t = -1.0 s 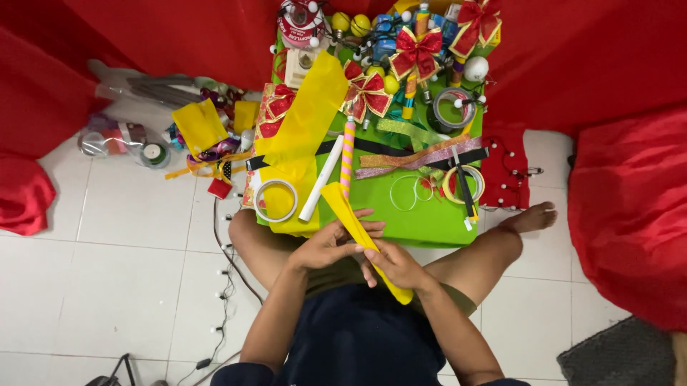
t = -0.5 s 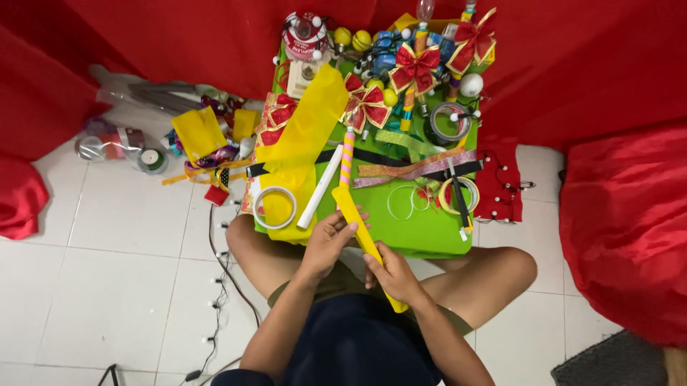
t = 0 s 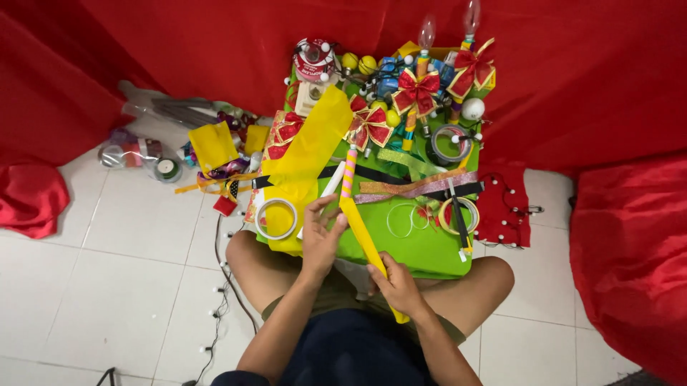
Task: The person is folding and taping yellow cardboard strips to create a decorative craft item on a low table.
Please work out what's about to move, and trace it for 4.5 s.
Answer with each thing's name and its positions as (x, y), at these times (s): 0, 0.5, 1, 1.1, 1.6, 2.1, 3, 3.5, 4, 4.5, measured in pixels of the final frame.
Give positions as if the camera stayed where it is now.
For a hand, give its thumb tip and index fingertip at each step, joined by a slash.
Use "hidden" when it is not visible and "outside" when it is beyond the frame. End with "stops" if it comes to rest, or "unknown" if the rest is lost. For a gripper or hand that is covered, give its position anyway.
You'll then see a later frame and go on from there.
yellow wrapped tube: (374, 258) (371, 263) (374, 256) (374, 254) (388, 264) (379, 266) (347, 224) (345, 222) (343, 220) (371, 247)
left hand: (345, 217)/(331, 202) (339, 231)/(343, 236) (343, 229)/(343, 233) (344, 226)/(345, 231) (374, 243)/(371, 233) (373, 243)/(371, 241) (353, 229)/(349, 217) (352, 227)/(347, 213) (351, 222)/(345, 213) (374, 252)/(376, 230)
right hand: (370, 267)/(366, 267) (381, 286)/(380, 275) (386, 280)/(390, 269) (386, 280)/(389, 268) (384, 271)/(378, 266) (374, 273)/(370, 266) (388, 238)/(377, 225) (386, 245)/(383, 229) (385, 230)/(379, 222) (407, 252)/(392, 245)

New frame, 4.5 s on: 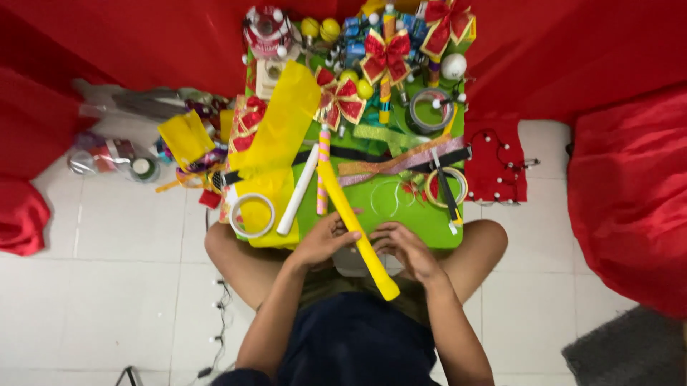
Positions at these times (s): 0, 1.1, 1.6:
yellow wrapped tube: (356, 231) (355, 213) (356, 213)
left hand: (360, 236)/(360, 212) (358, 221)/(361, 204) (365, 229)/(358, 203)
right hand: (395, 232)/(380, 225) (361, 242)/(363, 225) (360, 246)/(362, 226)

